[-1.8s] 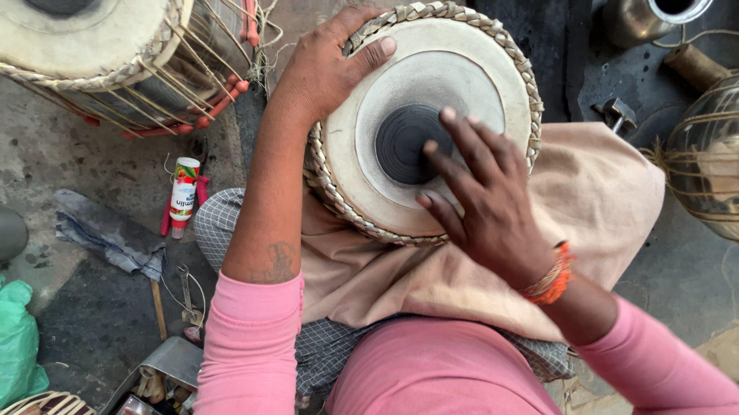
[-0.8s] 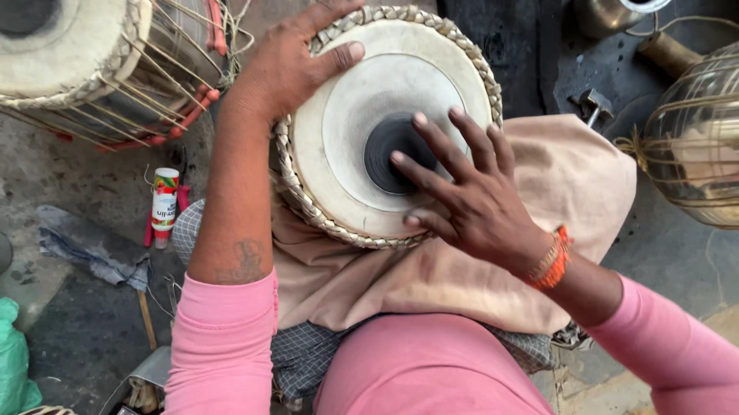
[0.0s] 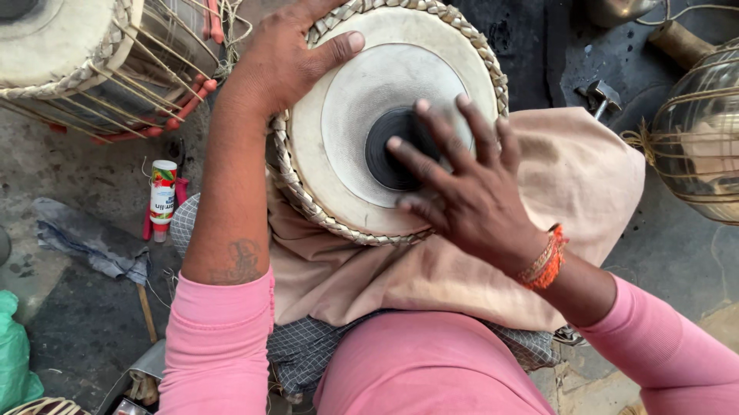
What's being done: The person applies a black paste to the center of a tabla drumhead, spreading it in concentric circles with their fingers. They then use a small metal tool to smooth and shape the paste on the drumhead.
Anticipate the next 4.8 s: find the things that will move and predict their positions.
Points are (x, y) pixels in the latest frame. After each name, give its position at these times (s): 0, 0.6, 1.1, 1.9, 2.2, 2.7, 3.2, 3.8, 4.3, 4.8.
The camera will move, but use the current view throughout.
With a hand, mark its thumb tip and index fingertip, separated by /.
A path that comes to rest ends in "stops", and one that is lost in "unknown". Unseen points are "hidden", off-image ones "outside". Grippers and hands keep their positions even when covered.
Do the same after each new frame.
tabla drum with braided rim and black center: (390, 121) (391, 121) (390, 123) (389, 124) (391, 125) (390, 123) (379, 104) (381, 126) stops
left hand: (357, 47)/(346, 1) (364, 47)/outside (364, 50)/outside (365, 51)/outside (363, 52)/outside (362, 54)/outside (297, 44)/(239, 25) (362, 43)/outside stops
right hand: (409, 207)/(402, 148) (408, 216)/(400, 153) (404, 219)/(396, 156) (406, 209)/(396, 152) (410, 201)/(409, 140) (401, 194)/(405, 135) (457, 49)/outside (420, 183)/(429, 118) (404, 192)/(408, 128) (409, 193)/(406, 128)

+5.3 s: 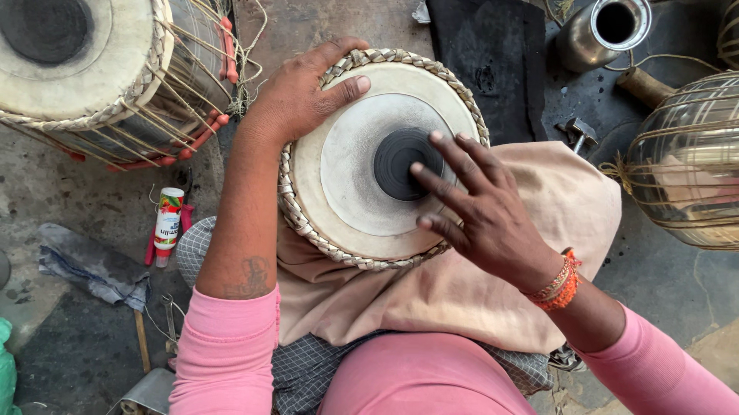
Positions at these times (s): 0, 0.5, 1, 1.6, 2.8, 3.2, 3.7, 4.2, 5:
tabla drum with braided rim and black center: (383, 159) (384, 159) (383, 160) (384, 159) (372, 145) (373, 152) (384, 164) stops
left hand: (369, 88)/(362, 45) (370, 89)/(363, 44) (368, 89)/(361, 45) (369, 90)/(362, 46) (342, 72)/(336, 34) (341, 88)/(315, 29) (361, 108)/(350, 54) stops
right hand: (407, 223)/(401, 168) (410, 218)/(407, 163) (412, 212)/(412, 157) (412, 212)/(409, 159) (406, 187)/(405, 140) (439, 108)/(461, 41) (412, 200)/(419, 139) (401, 214)/(394, 158) (406, 202)/(406, 146)

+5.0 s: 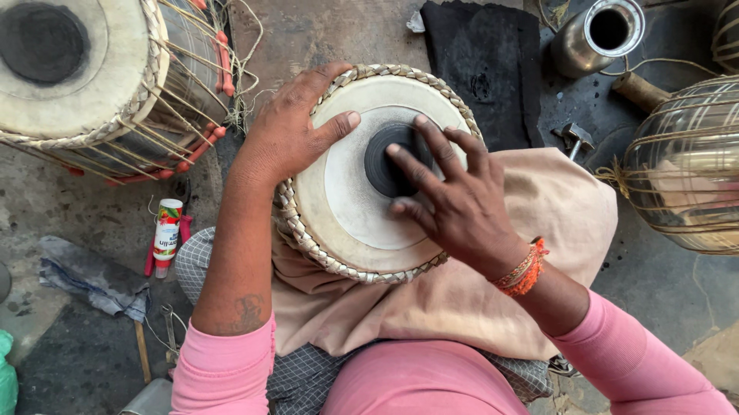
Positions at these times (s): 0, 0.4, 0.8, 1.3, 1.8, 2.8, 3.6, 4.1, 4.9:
tabla drum with braided rim and black center: (380, 173) (380, 173) (381, 173) (381, 174) (382, 174) (370, 157) (388, 171) (375, 147) (388, 164)
left hand: (359, 119)/(345, 64) (359, 122)/(341, 66) (360, 122)/(342, 64) (359, 122)/(343, 62) (358, 122)/(342, 63) (341, 109)/(322, 43) (355, 127)/(333, 65) (325, 92)/(293, 44) (351, 108)/(330, 63)
right hand: (402, 211)/(400, 156) (400, 216)/(394, 163) (399, 224)/(389, 169) (404, 211)/(400, 157) (395, 216)/(390, 164) (424, 158)/(444, 86) (387, 217)/(378, 165) (387, 213)/(384, 158) (386, 236)/(369, 185)

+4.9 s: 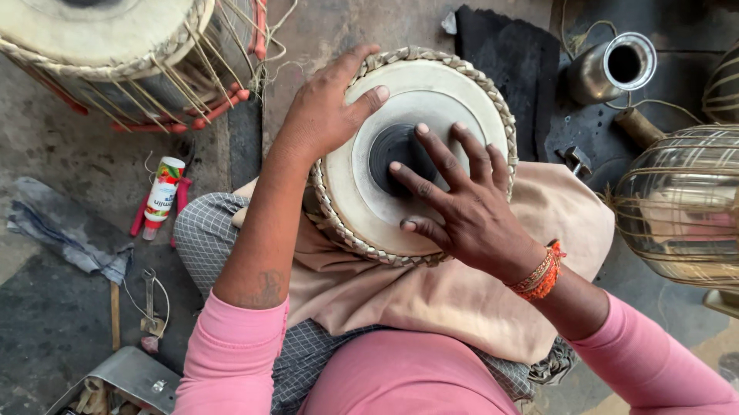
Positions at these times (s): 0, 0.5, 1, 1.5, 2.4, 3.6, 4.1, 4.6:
tabla drum with braided rim and black center: (412, 156) (414, 159) (405, 137) (413, 147) (414, 150) (398, 130) (407, 148) (411, 154)
left hand: (387, 93)/(372, 45) (391, 98)/(375, 47) (363, 72)/(338, 32) (382, 85)/(373, 46) (386, 93)/(375, 51) (340, 60)/(319, 36) (386, 83)/(377, 38) (388, 96)/(380, 48)
right hand: (405, 224)/(396, 171) (401, 211)/(400, 156) (415, 202)/(418, 148) (433, 216)/(431, 162) (420, 227)/(416, 175) (422, 178)/(436, 125) (445, 195)/(450, 145) (422, 234)/(420, 182)

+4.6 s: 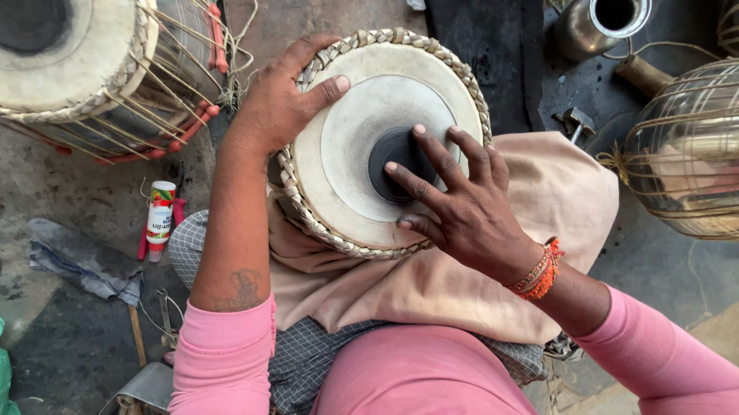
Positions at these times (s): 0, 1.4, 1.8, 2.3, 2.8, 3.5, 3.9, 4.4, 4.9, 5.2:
tabla drum with braided rim and black center: (383, 143) (375, 139) (376, 145) (375, 150) (378, 150) (378, 149) (347, 110) (376, 151) stops
left hand: (348, 88)/(333, 39) (343, 73)/(325, 34) (348, 80)/(328, 37) (350, 84)/(332, 43) (355, 87)/(335, 44) (349, 86)/(332, 45) (291, 57)/(260, 26) (330, 59)/outside (353, 73)/(356, 37) (360, 78)/(360, 38)
right hand: (404, 224)/(393, 172) (422, 169)/(428, 112) (417, 213)/(412, 157) (414, 227)/(408, 163) (399, 226)/(391, 165) (401, 194)/(407, 140) (410, 113)/(428, 56) (445, 86)/(463, 20) (400, 203)/(394, 139) (385, 215)/(380, 151)

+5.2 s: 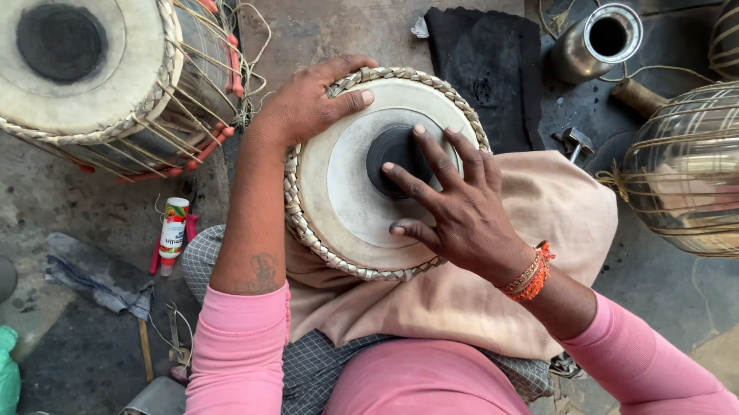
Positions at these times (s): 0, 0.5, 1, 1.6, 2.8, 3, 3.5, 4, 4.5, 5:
tabla drum with braided rim and black center: (387, 173) (387, 171) (356, 141) (380, 169) (393, 172) (388, 165) (379, 167) (390, 165) (394, 166) (371, 141)
left hand: (369, 102)/(369, 65) (371, 99)/(371, 61) (313, 61)/(308, 38) (342, 90)/(313, 53) (370, 103)/(373, 62) (361, 91)/(364, 54) (343, 89)/(327, 45) (361, 92)/(361, 65) (365, 95)/(364, 64) (320, 67)/(306, 50)
right hand: (392, 231)/(388, 171) (392, 209)/(396, 152) (395, 154)/(410, 98) (442, 124)/(460, 61) (385, 212)/(382, 159) (388, 216)/(390, 159) (430, 146)/(448, 87) (389, 241)/(374, 188) (387, 226)/(380, 173) (387, 196)/(391, 139)

